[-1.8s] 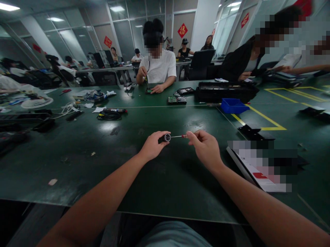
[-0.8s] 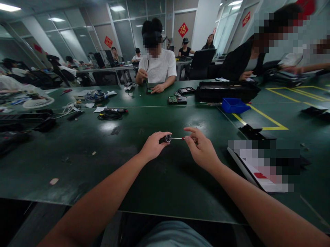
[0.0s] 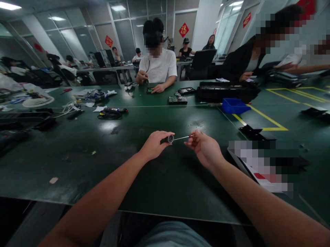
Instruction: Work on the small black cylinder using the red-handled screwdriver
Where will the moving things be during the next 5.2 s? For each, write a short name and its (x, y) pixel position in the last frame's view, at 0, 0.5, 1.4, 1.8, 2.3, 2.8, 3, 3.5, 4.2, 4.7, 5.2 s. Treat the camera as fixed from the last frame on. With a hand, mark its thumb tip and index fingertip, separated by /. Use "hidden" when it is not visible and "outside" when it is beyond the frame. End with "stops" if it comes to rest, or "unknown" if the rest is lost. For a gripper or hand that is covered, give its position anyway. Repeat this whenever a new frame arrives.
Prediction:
right hand: (194, 128)/(192, 134) (192, 130)/(190, 132) (186, 137)/(185, 135) (188, 134)/(184, 133) (188, 136)/(186, 131) (193, 130)/(189, 132) (195, 127)/(193, 133) (195, 130)/(190, 132) (188, 133)/(189, 139) (190, 135)/(187, 134) (197, 127)/(193, 132)

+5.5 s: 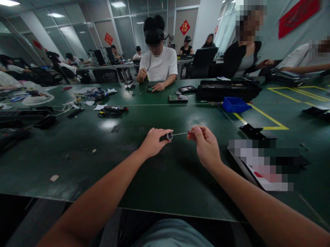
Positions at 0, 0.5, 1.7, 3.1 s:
right hand: (196, 127)/(191, 129) (193, 129)/(190, 130) (191, 133)/(185, 134) (199, 127)/(196, 126)

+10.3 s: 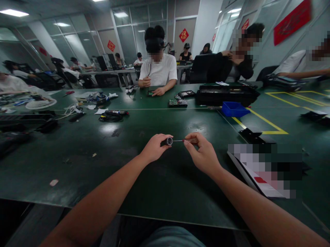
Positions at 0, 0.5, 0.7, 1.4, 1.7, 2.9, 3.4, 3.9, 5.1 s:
left hand: (170, 145)/(174, 138) (170, 145)/(173, 137) (170, 145)/(173, 137) (171, 144)/(173, 136) (171, 144)/(174, 136) (172, 147)/(175, 139) (171, 148)/(175, 140) (169, 144)/(171, 137) (161, 132)/(163, 134)
right hand: (185, 141)/(185, 140) (186, 140)/(182, 137) (189, 138)/(185, 136) (197, 131)/(193, 135) (194, 133)/(190, 136) (191, 136)/(188, 138) stops

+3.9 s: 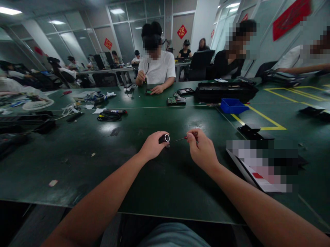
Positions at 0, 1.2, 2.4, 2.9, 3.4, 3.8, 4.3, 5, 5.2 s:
small black cylinder with silver rim: (164, 139) hidden hidden hidden (28, 151) (108, 132) (167, 135) (167, 140) (167, 139)
left hand: (168, 143)/(169, 135) (160, 130)/(161, 132) unknown

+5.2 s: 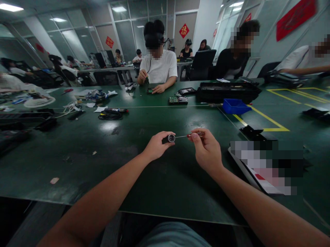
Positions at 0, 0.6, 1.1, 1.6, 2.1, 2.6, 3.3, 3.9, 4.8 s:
right hand: (193, 134)/(190, 132) (186, 136)/(195, 145) (186, 140)/(185, 137) (191, 134)/(188, 133) (198, 127)/(194, 131) (195, 132)/(191, 132) (194, 130)/(191, 131) (188, 137)/(187, 135) (197, 128)/(193, 132)

